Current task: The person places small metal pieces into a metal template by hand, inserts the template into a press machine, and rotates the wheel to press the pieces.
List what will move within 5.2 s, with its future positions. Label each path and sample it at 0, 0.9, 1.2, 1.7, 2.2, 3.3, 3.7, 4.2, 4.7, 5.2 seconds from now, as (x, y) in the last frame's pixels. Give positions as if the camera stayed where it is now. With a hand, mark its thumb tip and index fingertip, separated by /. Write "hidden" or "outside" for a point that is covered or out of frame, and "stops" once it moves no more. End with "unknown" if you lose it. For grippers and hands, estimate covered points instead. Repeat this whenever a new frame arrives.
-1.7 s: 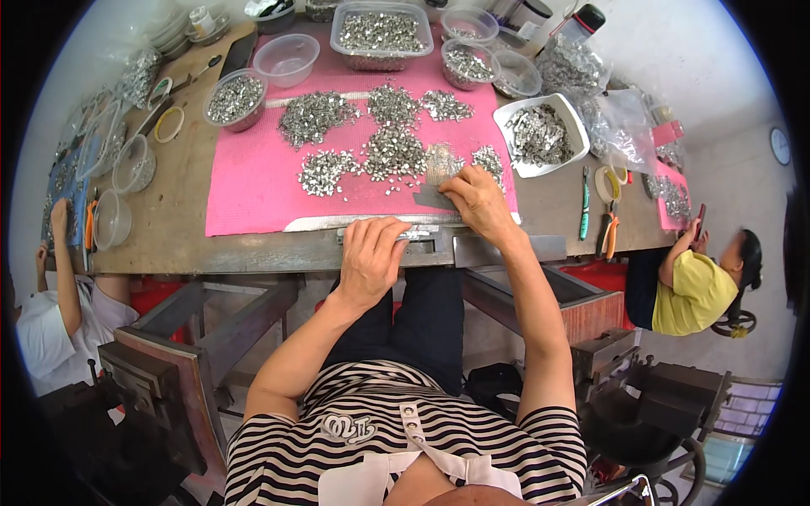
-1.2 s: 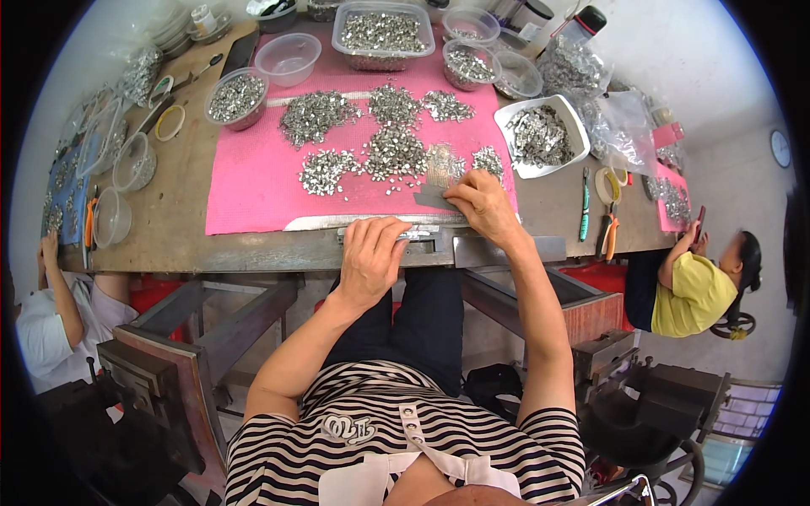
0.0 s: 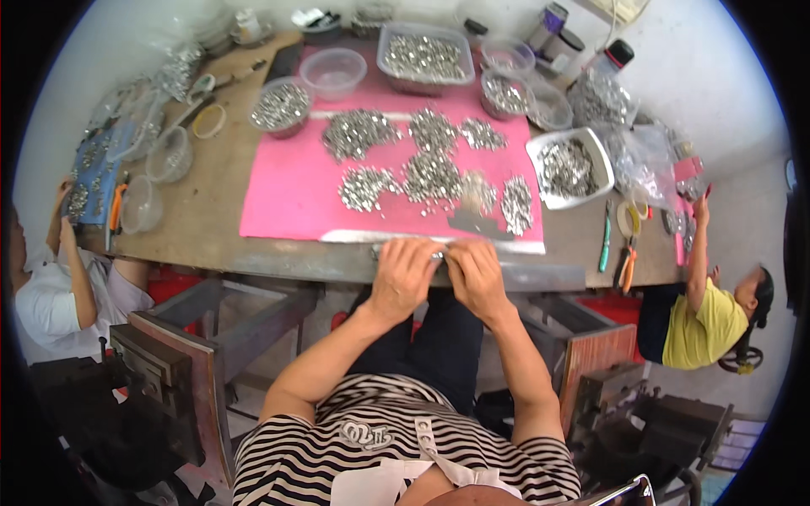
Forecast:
long metal template: (433, 256) (406, 256) stops
left hand: (432, 263)/(437, 243) (357, 141)/(356, 133) (345, 132)/(346, 127) (402, 217)/(403, 211) (374, 222)/(376, 217) (389, 243)/(389, 240) (396, 251)/(396, 246) (394, 243)/(395, 236) (391, 215)/(391, 211) (380, 214)/(384, 209)
right hand: (449, 258)/(451, 253) (397, 146)/(397, 143) (414, 177)/(415, 174) (444, 231)/(446, 226) (425, 248)/(428, 244) (408, 216)/(405, 210) (418, 215)/(419, 212) (422, 220)/(422, 215) (426, 231)/(426, 226) (418, 252)/(421, 247)

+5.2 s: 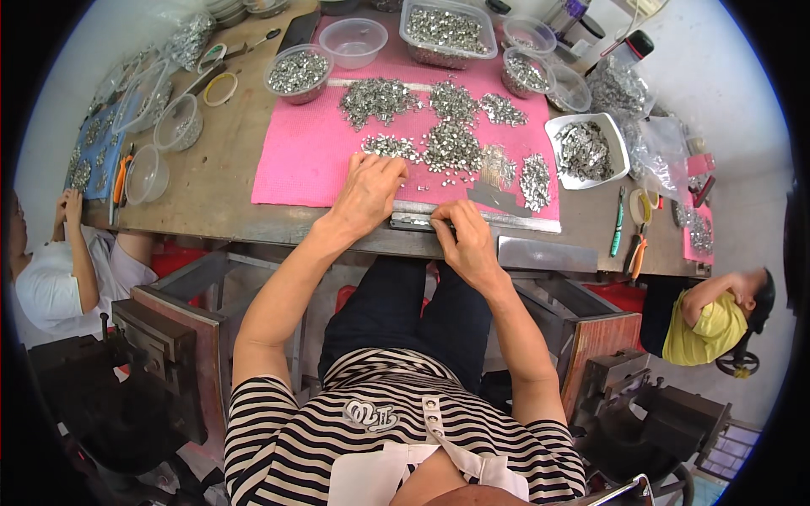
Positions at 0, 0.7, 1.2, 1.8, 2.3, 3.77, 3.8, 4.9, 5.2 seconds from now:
left hand: (399, 183)/(403, 178) (404, 185)/(403, 179) (411, 200)/(409, 197) (428, 224)/(428, 218) (430, 225)/(428, 218) (429, 226)/(433, 219) (429, 226)/(432, 219) (364, 124)/(360, 111) (359, 117)/(360, 113)
right hand: (437, 223)/(440, 218) (432, 190)/(432, 184) (447, 224)/(451, 219) (445, 226)/(446, 220) (423, 183)/(422, 179) (449, 224)/(453, 219) (449, 224)/(453, 219) (388, 126)/(395, 120) (393, 124)/(400, 121)

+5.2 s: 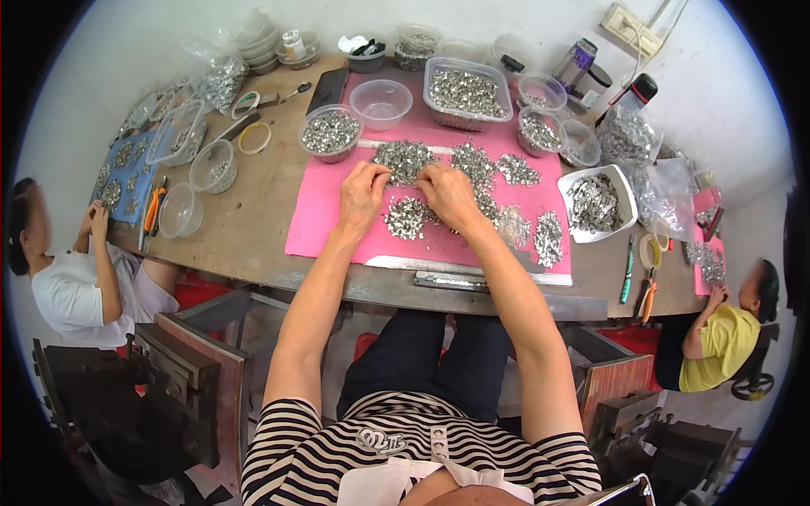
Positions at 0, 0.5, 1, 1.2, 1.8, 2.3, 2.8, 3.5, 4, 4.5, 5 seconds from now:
long metal template: (454, 282) (454, 282) (454, 282) (454, 282) (454, 282) (456, 278) (459, 278) (470, 279) (456, 271) (447, 273) (611, 408)
left hand: (386, 176)/(387, 172) (395, 178)/(399, 170) (386, 156)/(392, 140) (387, 156)/(393, 144) (445, 246)/(448, 244) (442, 248)/(442, 245) (442, 250)/(441, 246) (458, 279)/(461, 273) (446, 287)/(452, 272) (417, 276)/(420, 258) (611, 381)/(626, 372)
right hand: (417, 184)/(423, 180) (479, 254)/(487, 252) (479, 261)/(479, 257) (481, 263)/(484, 259) (475, 281)/(479, 277) (500, 275)/(500, 269) (500, 274)/(501, 269) (499, 274)/(500, 268) (484, 274)/(490, 262) (487, 308)/(501, 278) (594, 440)/(609, 441)

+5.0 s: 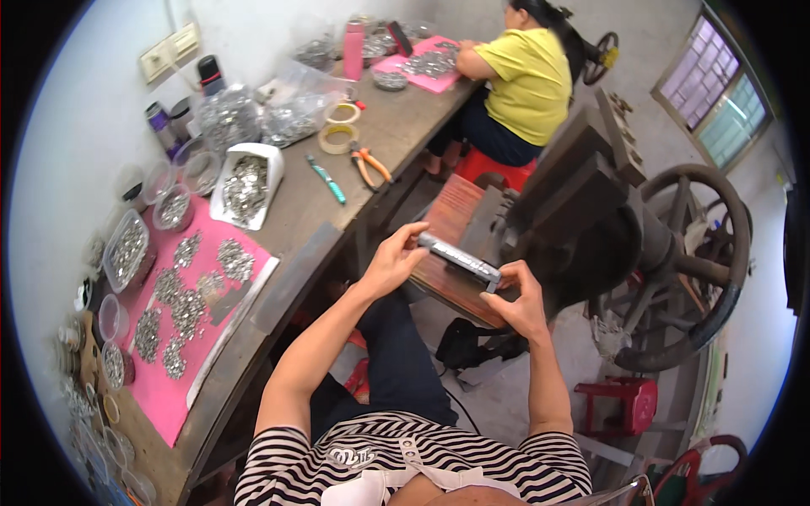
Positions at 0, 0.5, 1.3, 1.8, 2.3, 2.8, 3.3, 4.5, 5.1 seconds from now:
long metal template: (458, 259) (493, 254) (498, 252) (499, 247) (493, 245) (494, 241) (471, 258) (252, 327) (244, 344)
left hand: (422, 250)/(425, 227) (494, 226)/(500, 213) (499, 289)/(499, 228) (501, 280)/(498, 223) (497, 277)/(494, 220) (494, 223)/(511, 206) (459, 265)/(461, 247) (242, 347)/(231, 336) (232, 391)/(220, 383)
right hand: (478, 297)/(495, 279) (473, 286)/(494, 283) (726, 285)/(726, 287) (685, 325)/(696, 325) (677, 330)/(697, 332) (743, 242)/(753, 225) (552, 295)/(563, 272) (264, 329)/(248, 302) (262, 329)/(247, 309)

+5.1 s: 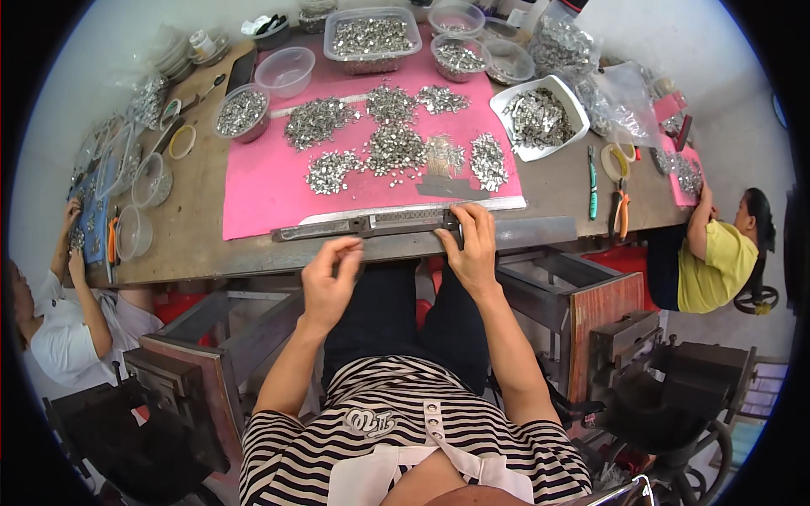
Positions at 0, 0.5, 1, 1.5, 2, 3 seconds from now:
left hand: (359, 254)/(352, 235) (385, 239)/(372, 212) (385, 241)/(372, 213) (386, 239)/(373, 213) (387, 238)/(373, 213) (452, 144)/(455, 142)
right hand: (441, 230)/(454, 206) (444, 218)/(439, 208) (443, 223)/(437, 211) (443, 225)/(436, 211) (448, 223)/(437, 207) (476, 178)/(474, 172)

